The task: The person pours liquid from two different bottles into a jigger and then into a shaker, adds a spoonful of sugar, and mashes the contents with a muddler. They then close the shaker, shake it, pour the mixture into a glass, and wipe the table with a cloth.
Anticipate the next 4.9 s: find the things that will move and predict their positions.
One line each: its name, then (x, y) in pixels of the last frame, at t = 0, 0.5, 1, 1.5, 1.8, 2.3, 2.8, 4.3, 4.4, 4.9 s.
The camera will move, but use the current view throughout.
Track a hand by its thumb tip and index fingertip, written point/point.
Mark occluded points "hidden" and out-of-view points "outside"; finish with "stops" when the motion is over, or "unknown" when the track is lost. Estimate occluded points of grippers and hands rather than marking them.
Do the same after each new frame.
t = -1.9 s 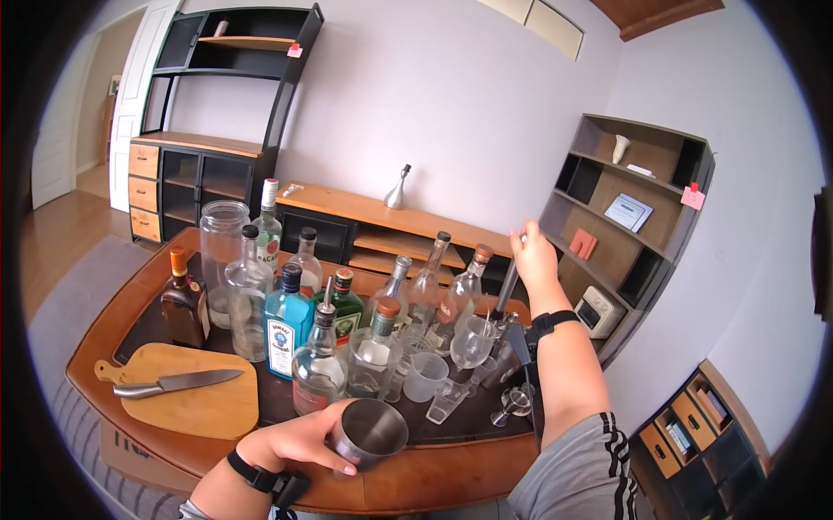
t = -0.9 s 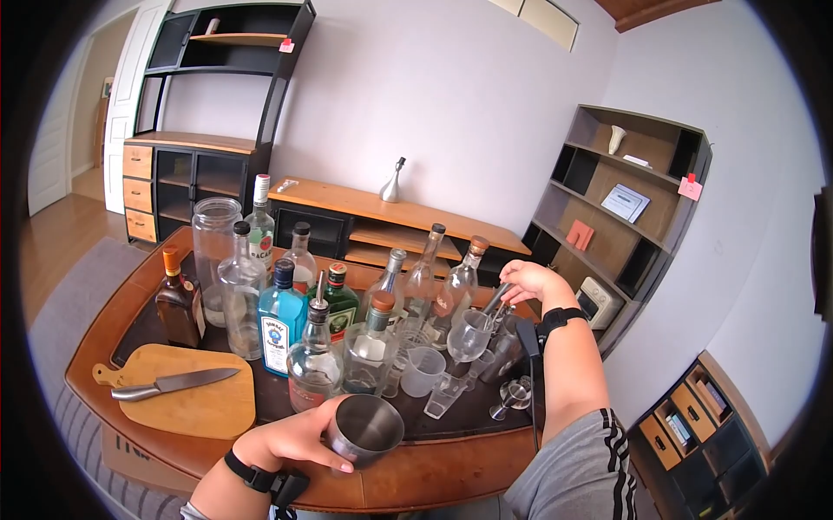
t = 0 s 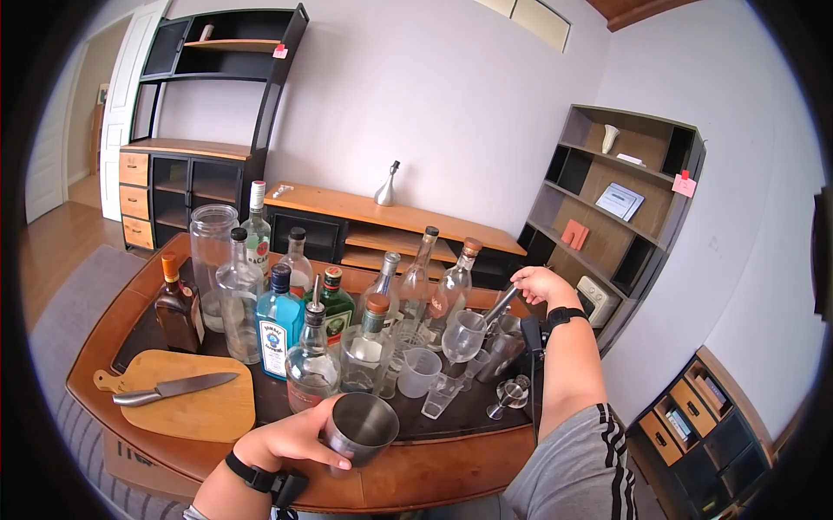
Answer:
twisted metal bar spoon: hidden hidden hidden hidden (511, 310) (489, 298) (386, 389) (386, 425) (386, 424) (395, 440)
steel shaker strainer lid: (515, 391) (515, 391) (515, 391) (515, 391) (515, 391) (515, 391) hidden (516, 394) (517, 395) (558, 362)
right hand: (516, 284)/(512, 283) (529, 286)/(524, 272) (521, 316)/(517, 309) (509, 308)/(507, 318) (526, 288)/(528, 292) (581, 269)/(579, 262) (402, 385)/(405, 379) (517, 395)/(517, 372) (518, 393)/(522, 376) (571, 369)/(585, 346)

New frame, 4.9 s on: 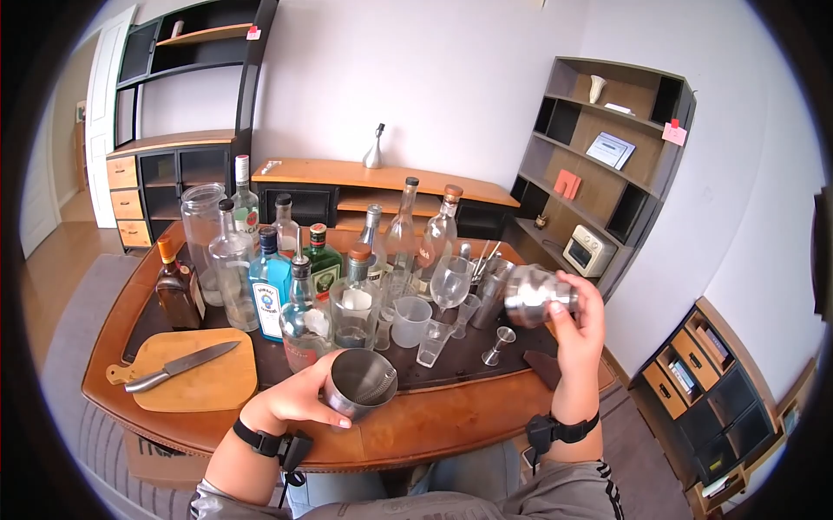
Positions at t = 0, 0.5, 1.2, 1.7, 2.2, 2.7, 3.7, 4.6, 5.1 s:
steel cocktail shaker cup: (359, 387) (341, 394) (353, 389) (371, 389) (411, 364) (402, 360) (548, 282) (559, 281) (546, 280)
steel shaker strainer lid: (536, 295) (358, 361) (368, 337) (402, 340) (438, 326) (413, 301) (596, 226) (609, 232) (585, 226)
left hand: (351, 429)/(364, 358) (347, 421)/(360, 351) (356, 404)/(364, 339) (374, 404)/(374, 343) (422, 393)/(393, 327) (413, 377)/(364, 303) (408, 379)/(413, 341) (408, 391)/(418, 378) (409, 390)/(418, 377)
right hand: (552, 303)/(565, 279) (374, 373)/(365, 333) (363, 330)/(363, 304) (399, 331)/(395, 309) (445, 314)/(441, 293) (420, 333)/(425, 283) (582, 262)/(605, 234) (595, 267)/(613, 236) (568, 252)/(599, 227)

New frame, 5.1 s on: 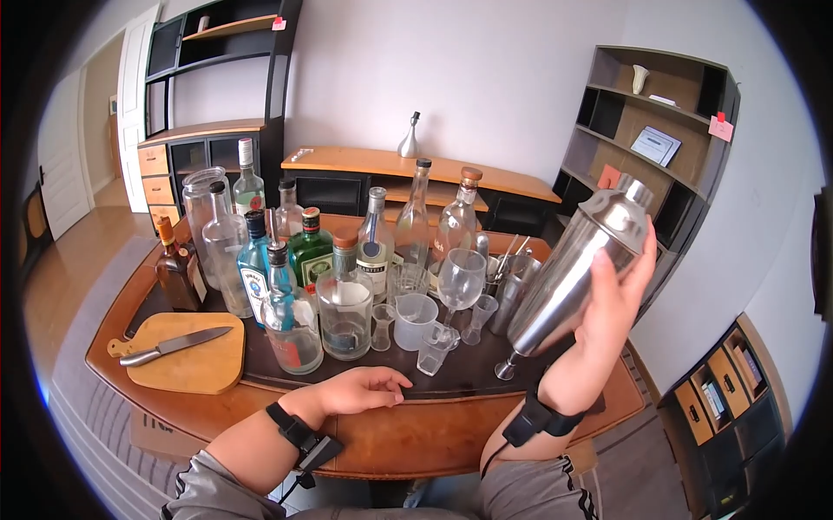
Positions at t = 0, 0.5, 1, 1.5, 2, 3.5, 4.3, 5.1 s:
steel cocktail shaker cup: (568, 286) (549, 280) (548, 282) (542, 286) (523, 291) (476, 295) (532, 293) (436, 307)
steel shaker strainer lid: (620, 209) (596, 204) (603, 201) (600, 201) (558, 200) (510, 194) (588, 201) (454, 212)
left hand: (395, 402)/(410, 387) (394, 400)/(408, 387) (393, 400)/(408, 387) (394, 402)/(409, 388) (393, 401)/(409, 388) (381, 365)/(386, 366) stops
right hand: (598, 249)/(641, 218) (567, 241)/(624, 210) (566, 244)/(621, 210) (578, 249)/(617, 213) (544, 245)/(584, 204) (497, 240)/(534, 199) (573, 254)/(608, 213) (438, 260)/(476, 209)

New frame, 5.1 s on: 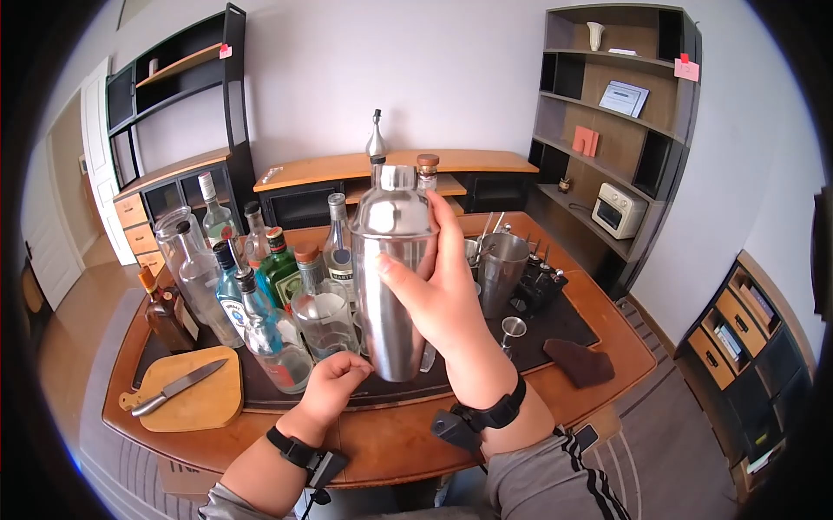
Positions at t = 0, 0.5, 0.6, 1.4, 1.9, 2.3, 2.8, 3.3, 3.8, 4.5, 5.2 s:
steel cocktail shaker cup: (393, 307) (388, 320) (428, 290) (382, 338) (353, 344) (358, 370) (357, 373) (366, 357) (367, 356) (386, 369) (382, 365)
twisted metal bar spoon: hidden hidden hidden hidden hidden hidden hidden (387, 333) (390, 331) (413, 354) (422, 280)
steel shaker strainer lid: (393, 205) (381, 212) (431, 190) (361, 230) (330, 252) (354, 300) (357, 299) (474, 276) (592, 330) (581, 350) (581, 350)
left hand: (365, 370)/(369, 370) (364, 370)/(368, 369) (363, 370)/(367, 370) (363, 370)/(368, 371) (332, 378)/(308, 313) (372, 406)/(322, 318) (372, 397)/(331, 318) (380, 401)/(334, 318) (381, 398)/(335, 317) (392, 420)/(355, 332) (392, 416)/(352, 332)
right hand: (380, 259)/(421, 196) (373, 276)/(421, 198) (404, 252)/(461, 184) (366, 290)/(394, 210) (327, 313)/(359, 234) (339, 302)/(347, 252) (343, 291)/(352, 263) (515, 247)/(511, 206) (601, 308)/(607, 299) (457, 362)/(457, 330) (467, 225)/(477, 211)

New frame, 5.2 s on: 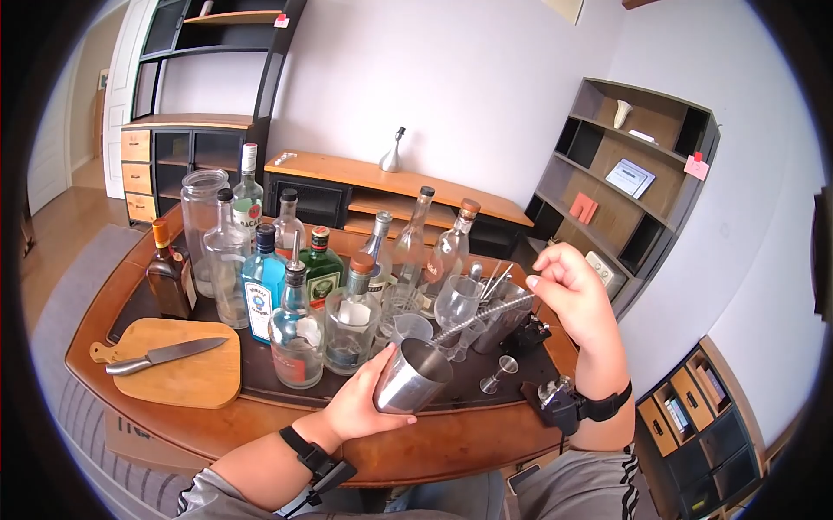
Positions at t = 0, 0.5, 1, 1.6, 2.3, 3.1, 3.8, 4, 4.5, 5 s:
steel cocktail shaker cup: (411, 378) (408, 373) (408, 374) (410, 377) (411, 377) (391, 358) stops
twisted metal bar spoon: (482, 316) (524, 255) (495, 256) (493, 286) (493, 284) hidden hidden hidden hidden hidden
clear stemmed wine glass: (457, 305) (457, 305) (457, 305) (457, 305) (457, 305) (457, 305) (457, 304) (456, 305) (465, 304) (473, 301)
left hand: (410, 424)/(389, 345) (412, 419)/(386, 342) (412, 420)/(387, 342) (412, 420)/(392, 343) (413, 421)/(392, 343) (401, 402)/(358, 329) stops
right hand: (528, 282)/(538, 275) (565, 219)/(575, 216) (522, 227)/(534, 231) (505, 268)/(507, 265) (503, 270)/(497, 265) (467, 317)/(491, 298) (438, 323)/(484, 296) (440, 324)/(476, 298) (451, 321)/(487, 300) (457, 322)/(497, 296)

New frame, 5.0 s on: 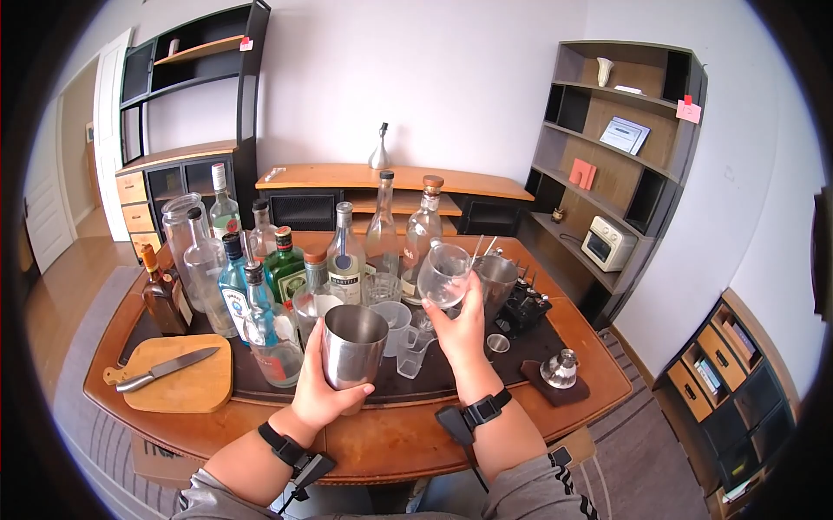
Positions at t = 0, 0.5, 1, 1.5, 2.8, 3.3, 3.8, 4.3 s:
steel cocktail shaker cup: (353, 350) (353, 349) (342, 345) (290, 319) (313, 283) (338, 282) (323, 317) (320, 331)
clear stemmed wine glass: (442, 278) (458, 281) (478, 296) (422, 317) (364, 356) (399, 331) (487, 285) (460, 286)
left hand: (369, 391)/(317, 318) (369, 392)/(319, 318) (363, 391)/(303, 317) (320, 381)/(236, 288) (301, 284)/(402, 338) (320, 336)/(344, 241) (343, 365)/(286, 281) (337, 380)/(282, 300)
right hand: (428, 303)/(467, 269) (431, 310)/(486, 268) (467, 338)/(503, 278) (411, 363)/(453, 292) (361, 390)/(372, 322) (396, 365)/(402, 301) (476, 302)/(496, 265) (444, 307)/(480, 277)

